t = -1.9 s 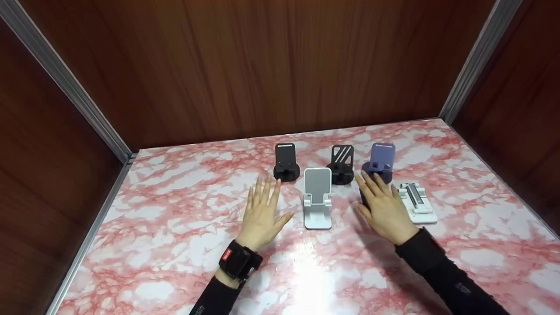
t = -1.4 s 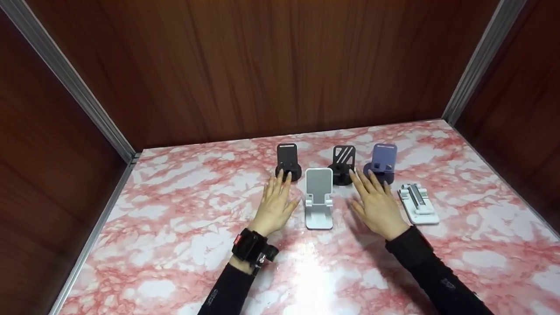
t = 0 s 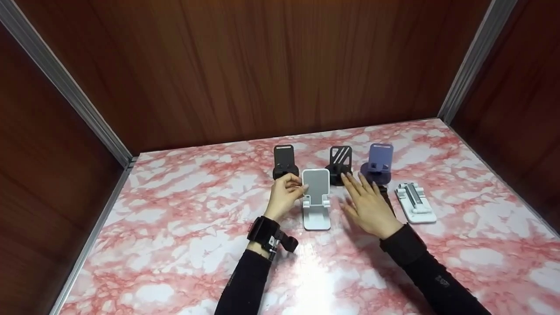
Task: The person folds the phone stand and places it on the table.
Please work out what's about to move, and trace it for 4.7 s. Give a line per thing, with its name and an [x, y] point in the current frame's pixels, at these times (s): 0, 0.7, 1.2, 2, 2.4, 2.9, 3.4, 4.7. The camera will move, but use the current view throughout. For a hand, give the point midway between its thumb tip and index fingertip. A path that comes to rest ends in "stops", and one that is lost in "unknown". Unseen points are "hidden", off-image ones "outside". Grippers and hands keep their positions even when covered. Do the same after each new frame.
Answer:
left hand: [310, 182] [301, 180] [307, 178] [310, 170] [311, 172] [310, 171] [315, 179] [305, 175]
right hand: [345, 186] [340, 194] [327, 206] [327, 208] [325, 210] [324, 209] [328, 203] [333, 193]

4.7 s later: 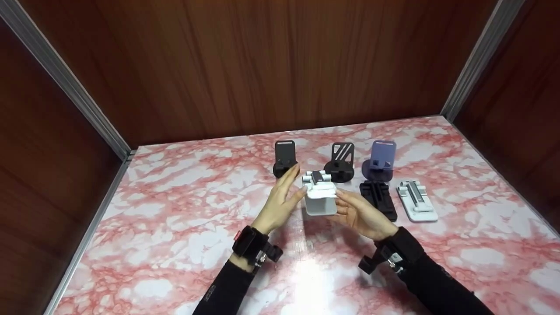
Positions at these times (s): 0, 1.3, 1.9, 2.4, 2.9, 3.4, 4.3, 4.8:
white folding phone stand: [319, 192] [314, 196] [313, 196] [313, 196] [314, 197] [325, 201] [337, 203] [338, 201]
left hand: [306, 172] [307, 196] [307, 198] [307, 200] [305, 198] [285, 201] unknown
right hand: [335, 190] [332, 195] [331, 198] [329, 198] [329, 199] [340, 202] [352, 201] [353, 199]

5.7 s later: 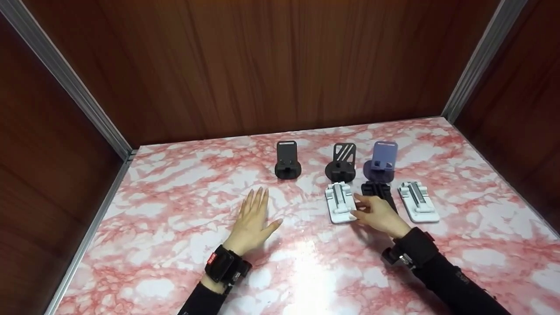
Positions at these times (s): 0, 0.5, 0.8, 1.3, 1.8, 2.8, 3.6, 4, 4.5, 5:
purple phone stand: [382, 162] [382, 162] [382, 162] [382, 162] [382, 162] [382, 162] [384, 159] [388, 153] [385, 152] [363, 167]
right hand: [356, 200] [359, 199] [357, 197] [363, 186] [378, 169] [396, 154] [397, 154] [401, 149] [400, 152] [379, 166]

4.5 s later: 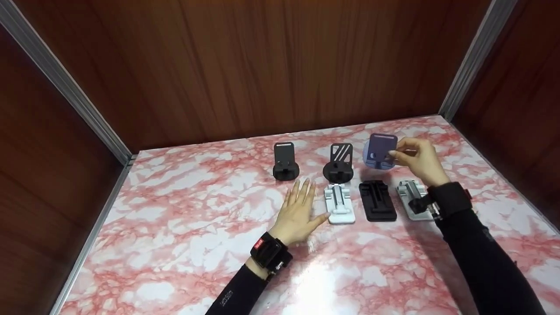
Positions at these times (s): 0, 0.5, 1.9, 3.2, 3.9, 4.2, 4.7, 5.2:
purple phone stand: [380, 151] [358, 167] [318, 192] stops
left hand: [325, 194] [319, 187] [311, 191] [309, 183] [312, 183] [312, 184] [311, 184] [317, 187]
right hand: [396, 151] [375, 166] [338, 188] [337, 193] [340, 190] [337, 180] stops

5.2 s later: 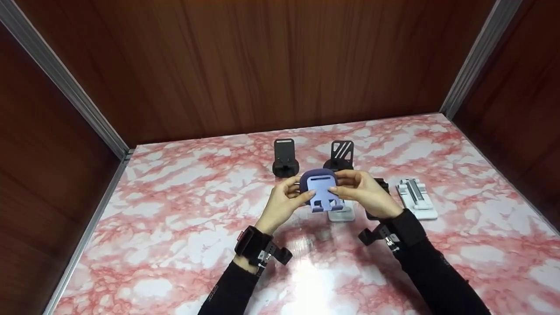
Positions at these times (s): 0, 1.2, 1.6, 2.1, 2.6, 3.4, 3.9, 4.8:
purple phone stand: [320, 189] [320, 192] [320, 193] [321, 194] [319, 194] [307, 194] [306, 202] [305, 206]
left hand: [318, 185] [318, 188] [318, 189] [319, 189] [317, 190] [307, 187] [307, 194] [299, 199]
right hand: [335, 181] [334, 183] [333, 184] [334, 185] [332, 185] [334, 172] [337, 169] [334, 175]

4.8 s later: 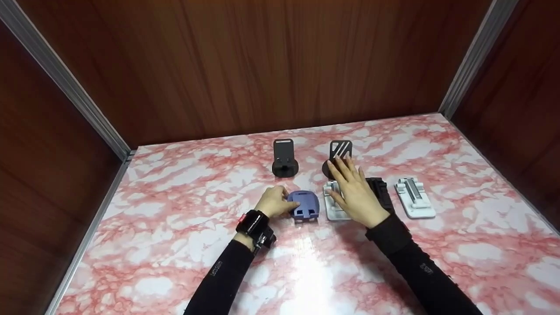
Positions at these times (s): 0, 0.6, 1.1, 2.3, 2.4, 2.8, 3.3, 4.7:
right hand: [332, 174] [330, 176] [329, 179] [329, 180] [329, 180] [333, 177] [338, 172] [353, 152]

